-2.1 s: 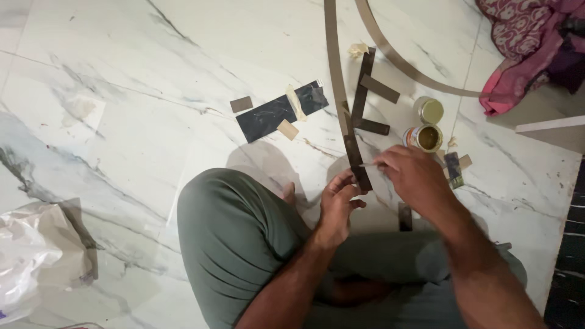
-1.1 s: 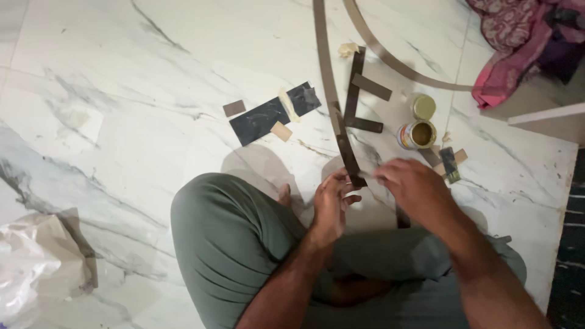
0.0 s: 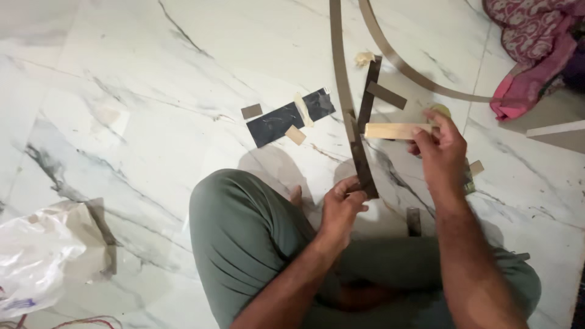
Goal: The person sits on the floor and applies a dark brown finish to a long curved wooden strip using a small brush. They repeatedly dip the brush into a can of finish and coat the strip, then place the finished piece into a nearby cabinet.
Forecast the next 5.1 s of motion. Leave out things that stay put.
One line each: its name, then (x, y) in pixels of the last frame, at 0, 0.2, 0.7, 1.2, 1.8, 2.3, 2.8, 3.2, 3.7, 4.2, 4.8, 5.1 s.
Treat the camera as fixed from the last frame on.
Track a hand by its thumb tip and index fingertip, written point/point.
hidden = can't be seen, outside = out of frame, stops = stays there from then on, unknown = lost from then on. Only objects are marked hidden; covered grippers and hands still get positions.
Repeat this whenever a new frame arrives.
long curved brown strip: (346, 99) (344, 109) (347, 189) (324, 238) (476, 244) (401, 203) (392, 206) (387, 199) stops
small flat applicator stick: (398, 132) (398, 106) (327, 144) (353, 139) (389, 169) (406, 183) (405, 122) (376, 110) (379, 133) (387, 131) (378, 116) (382, 141)
left hand: (363, 193)/(364, 179) (354, 217)/(357, 200) outside/(322, 304) outside (428, 283)/(416, 226) (410, 225)/(407, 222) (403, 224)/(398, 216) (398, 217)/(391, 198) stops
right hand: (417, 131)/(419, 119) (417, 131)/(413, 115) (357, 165)/(334, 152) (371, 186)/(369, 161) (429, 221)/(455, 183) (397, 197)/(411, 186) (417, 128)/(419, 118) (384, 116)/(382, 113) (392, 136)/(387, 135) (399, 138)/(397, 132) (389, 120)/(384, 116) (394, 141)/(389, 141)

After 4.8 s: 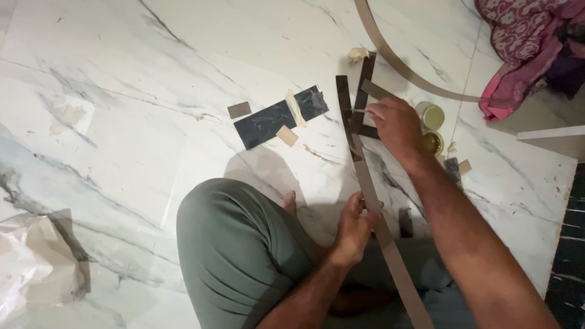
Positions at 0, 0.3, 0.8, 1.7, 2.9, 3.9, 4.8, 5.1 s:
long curved brown strip: (369, 196) (371, 197) (370, 200) (363, 193) (364, 195) (360, 187) stops
small flat applicator stick: (361, 111) (365, 137) (378, 166) (345, 112) (382, 182) (351, 136) (381, 185) (370, 125)
left hand: (376, 211)/(373, 191) (376, 213)/(374, 192) (375, 212)/(373, 190) (370, 211)/(372, 199) (367, 204)/(372, 198) (366, 209)/(367, 194) (368, 203)/(370, 197) (368, 204)/(369, 196)
right hand: (372, 115)/(367, 111) (377, 137)/(372, 137) (395, 175)/(390, 166) (357, 112)/(354, 109) (403, 196)/(398, 185) (360, 135)/(356, 133) (406, 197)/(399, 189) (380, 126)/(379, 121)

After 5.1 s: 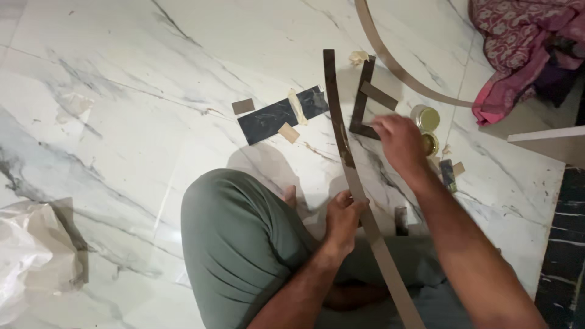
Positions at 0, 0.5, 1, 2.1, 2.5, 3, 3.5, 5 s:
small flat applicator stick: (366, 124) (353, 138) (368, 165) (360, 160) (376, 174) (384, 178) (339, 138) (339, 161)
right hand: (375, 125)/(374, 121) (363, 136)/(361, 135) (381, 173)/(378, 164) (371, 162)/(367, 158) (389, 182)/(385, 173) (406, 190)/(401, 182) (347, 138)/(344, 136) (346, 159)/(346, 158)

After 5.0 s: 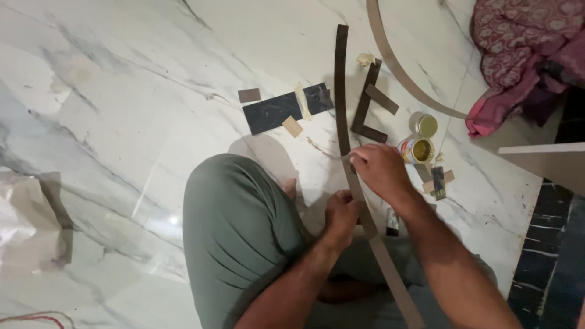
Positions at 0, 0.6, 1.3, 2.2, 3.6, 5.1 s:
long curved brown strip: (351, 174) (351, 173) (352, 170) (344, 155) (343, 146) (345, 133)
small flat applicator stick: (346, 158) (353, 165) (369, 175) (361, 150) (347, 158) (368, 142)
right hand: (354, 157)/(353, 156) (360, 162)/(360, 161) (382, 186)/(380, 177) (371, 153)/(365, 150) (352, 155)/(357, 157) (378, 148)/(376, 142)

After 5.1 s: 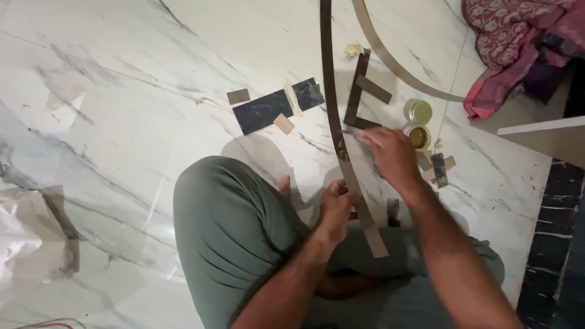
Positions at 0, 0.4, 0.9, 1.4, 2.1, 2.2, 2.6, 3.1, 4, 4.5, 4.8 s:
long curved brown strip: (335, 126) (336, 125) (334, 123) (335, 120) (334, 121) (335, 122) (335, 118) (332, 119) (330, 117) (328, 116) (332, 113)
small flat applicator stick: (356, 134) (362, 164) (365, 176) (339, 125) (357, 172) (360, 169) (376, 166) (362, 159) (353, 159) (359, 180) (362, 144)
right hand: (367, 139)/(365, 134) (376, 165)/(372, 162) (387, 198)/(377, 183) (346, 129)/(345, 126) (367, 177)/(363, 171) (372, 180)/(364, 173) (390, 171)/(387, 165) (383, 169)/(374, 161) (375, 165)/(364, 157) (381, 197)/(374, 188) (372, 151)/(371, 144)

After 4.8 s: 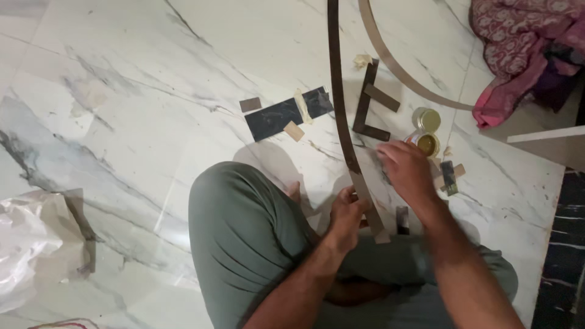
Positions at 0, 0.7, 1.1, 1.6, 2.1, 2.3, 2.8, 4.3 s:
long curved brown strip: (341, 119) (338, 119) (338, 115) (337, 115) (335, 114) (333, 117) (336, 111) (334, 102)
small flat applicator stick: (371, 149) (372, 166) (385, 182) (354, 158) (354, 171) (365, 168) (374, 165) (356, 167)
right hand: (381, 156)/(379, 149) (393, 176)/(389, 169) (405, 193)/(402, 185) (360, 156)/(359, 156) (365, 173)/(363, 170) (377, 174)/(374, 167) (392, 177)/(389, 168) (366, 172)/(358, 170)

